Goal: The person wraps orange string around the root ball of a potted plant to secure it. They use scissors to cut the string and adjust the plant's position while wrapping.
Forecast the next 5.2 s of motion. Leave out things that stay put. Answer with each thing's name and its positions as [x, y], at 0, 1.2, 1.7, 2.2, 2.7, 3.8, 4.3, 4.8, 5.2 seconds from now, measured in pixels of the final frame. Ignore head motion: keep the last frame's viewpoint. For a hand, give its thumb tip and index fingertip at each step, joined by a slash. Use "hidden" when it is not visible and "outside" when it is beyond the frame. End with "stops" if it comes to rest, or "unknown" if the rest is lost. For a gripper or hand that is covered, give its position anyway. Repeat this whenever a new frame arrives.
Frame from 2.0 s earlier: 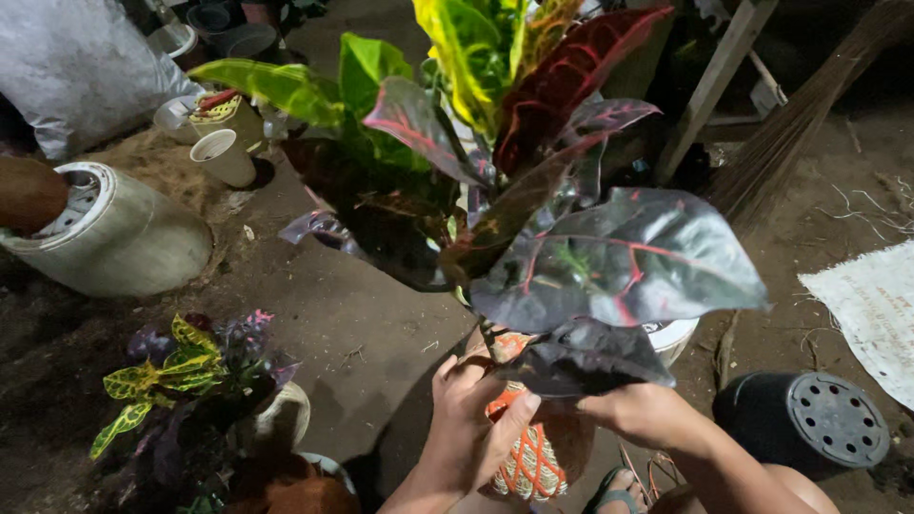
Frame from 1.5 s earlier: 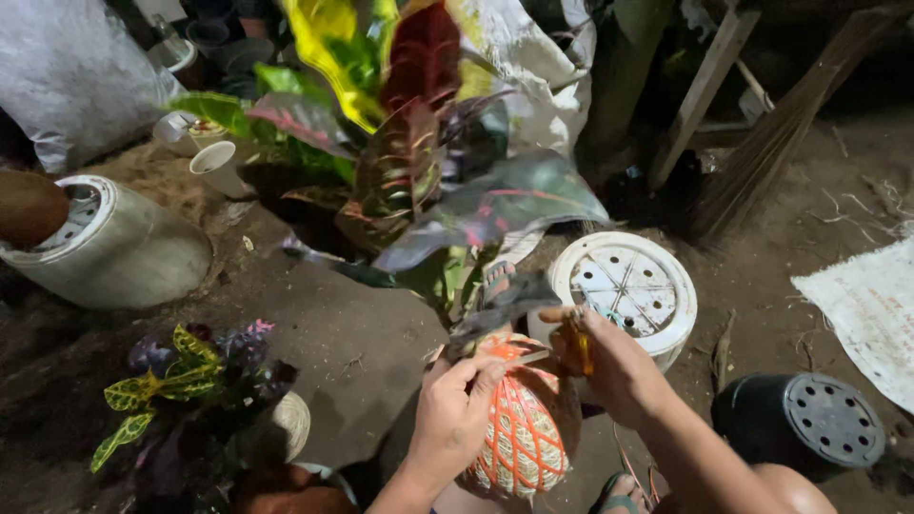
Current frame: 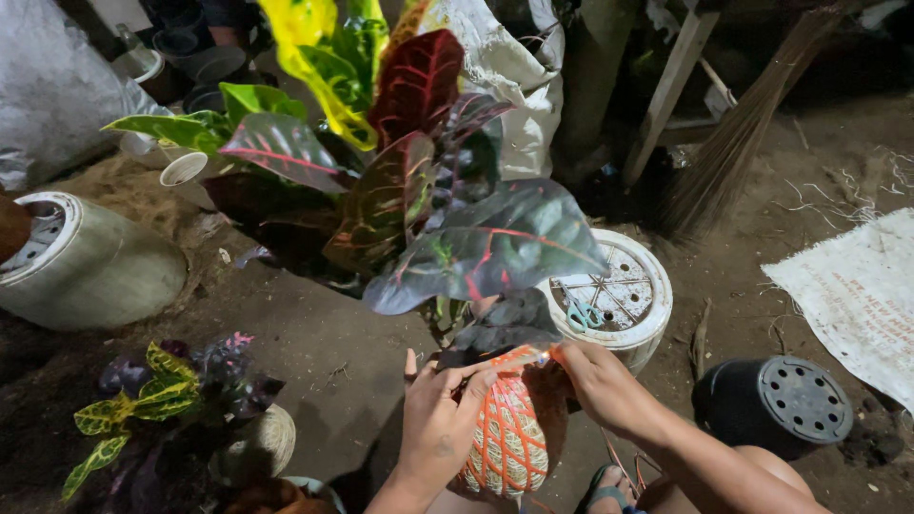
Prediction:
croton plant with orange-netted root ball: [421, 257] [418, 255] [416, 256] [416, 258] [417, 256] [384, 239] [423, 244] [446, 241] [486, 255]
small yellow-handled cutter: hidden hidden hidden hidden hidden [636, 313] [643, 315] [652, 319] [661, 323]
left hand: [488, 375]/[487, 372] [490, 377]/[493, 367] [487, 377]/[492, 369] [488, 376]/[496, 365] [489, 376]/[496, 366] [475, 365]/[475, 360] [487, 369]/[488, 361] [504, 387]/[496, 367] [538, 423]/[528, 393]
right hand: [563, 347]/[548, 372] [556, 348]/[556, 381] [557, 350]/[556, 383] [558, 350]/[557, 382] [560, 350]/[561, 382] [642, 308]/[644, 299] [575, 338]/[564, 313] [593, 337]/[593, 322] [648, 358]/[631, 343]

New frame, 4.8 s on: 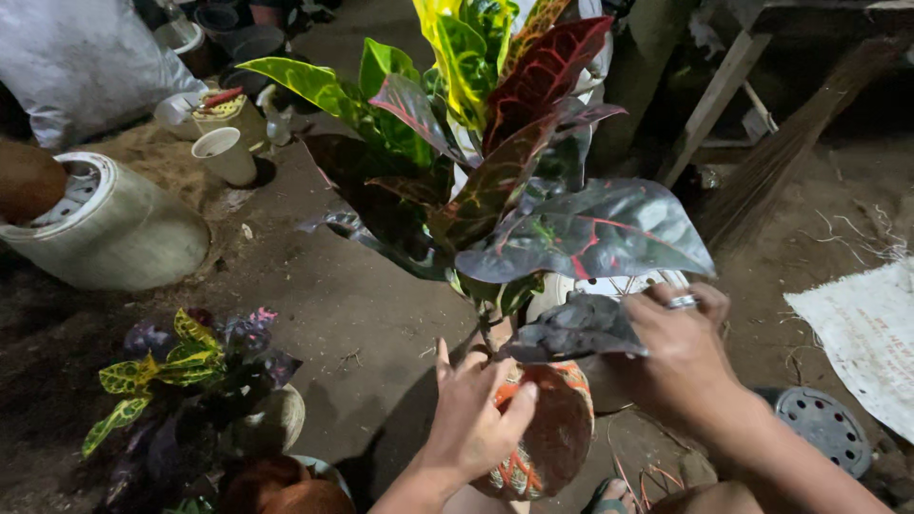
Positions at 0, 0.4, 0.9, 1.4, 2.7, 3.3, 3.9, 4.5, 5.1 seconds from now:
croton plant with orange-netted root ball: [478, 243] [515, 260] [545, 264] stops
left hand: [523, 391]/[517, 371] [554, 430]/[546, 400] [569, 429]/[561, 381] [546, 438]/[524, 437] [554, 434]/[535, 436] [555, 437]/[537, 420] [557, 431]/[545, 416] [558, 429]/[543, 414] [562, 432]/[551, 391]
right hand: [616, 352]/[617, 337] [667, 378]/[651, 361] [618, 419]/[611, 399] [609, 433]/[600, 407] [616, 425]/[603, 403] [610, 437]/[593, 412] [619, 414]/[619, 389] [613, 421]/[598, 399] [606, 421]/[596, 401]

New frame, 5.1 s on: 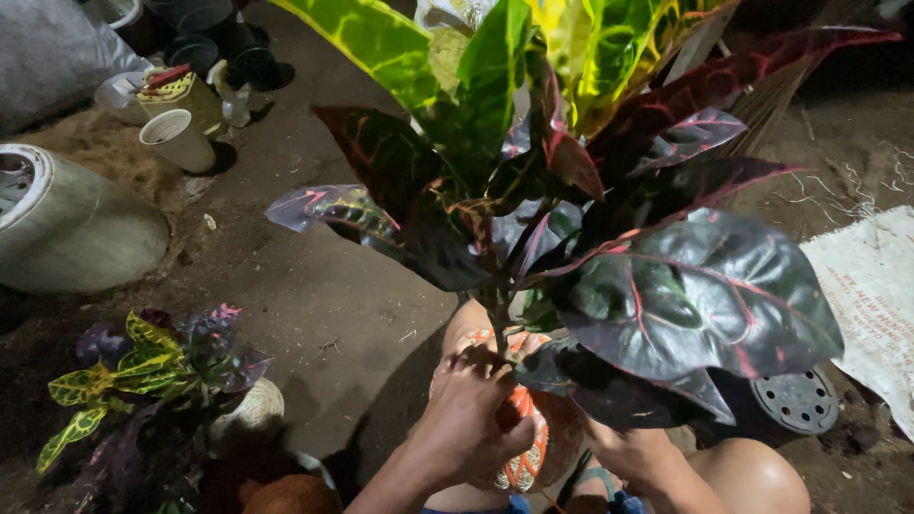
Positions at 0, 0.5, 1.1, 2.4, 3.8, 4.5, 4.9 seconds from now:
croton plant with orange-netted root ball: [514, 250] [514, 249] [510, 250] [506, 252] [508, 253] [433, 240] [373, 216]
left hand: [531, 422]/[520, 379] [530, 423]/[511, 399] [533, 424]/[519, 388] [534, 423]/[527, 369] [535, 426]/[523, 364] [480, 419]/[484, 350] [462, 407]/[471, 370]
right hand: [579, 403]/[569, 384] [584, 404]/[573, 385] [603, 412]/[574, 387] [573, 406]/[571, 386] [583, 417]/[567, 397] [759, 322]/[734, 324] [617, 325]/[628, 309]

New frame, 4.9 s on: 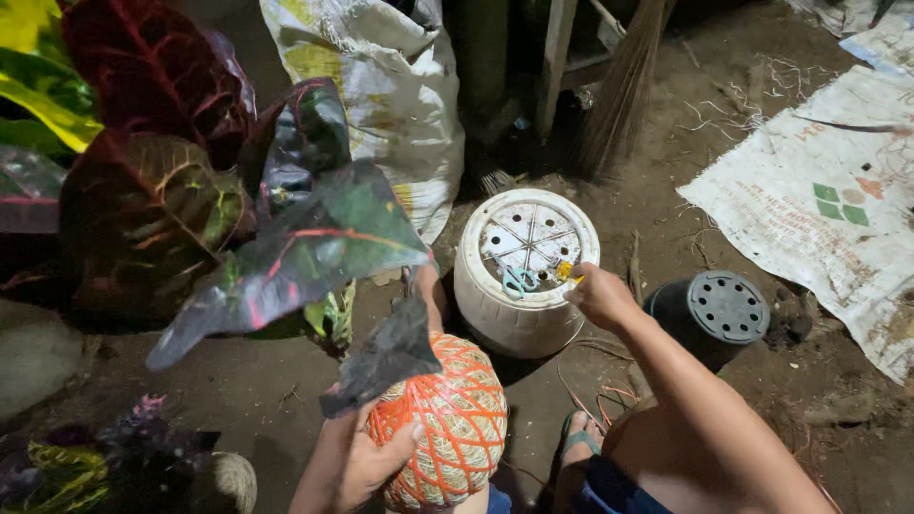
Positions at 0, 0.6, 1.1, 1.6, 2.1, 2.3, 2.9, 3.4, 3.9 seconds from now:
croton plant with orange-netted root ball: [271, 257] [316, 267] [361, 257] [381, 253] [384, 258] [384, 259] [415, 247] [379, 268] [373, 265]
left hand: [421, 426]/[423, 384] [430, 436]/[425, 375] [460, 432]/[441, 364] [476, 427]/[453, 343] [474, 425]/[450, 341] [470, 427]/[452, 348] [475, 422]/[462, 336] [458, 432]/[446, 344] [455, 433]/[445, 349]
right hand: [561, 292]/[568, 273] [553, 282]/[561, 280] [494, 433]/[472, 379] [502, 429]/[473, 368] [495, 437]/[468, 378] [492, 439]/[466, 389] [500, 439]/[482, 393] [490, 421]/[465, 390] [511, 423]/[474, 400]

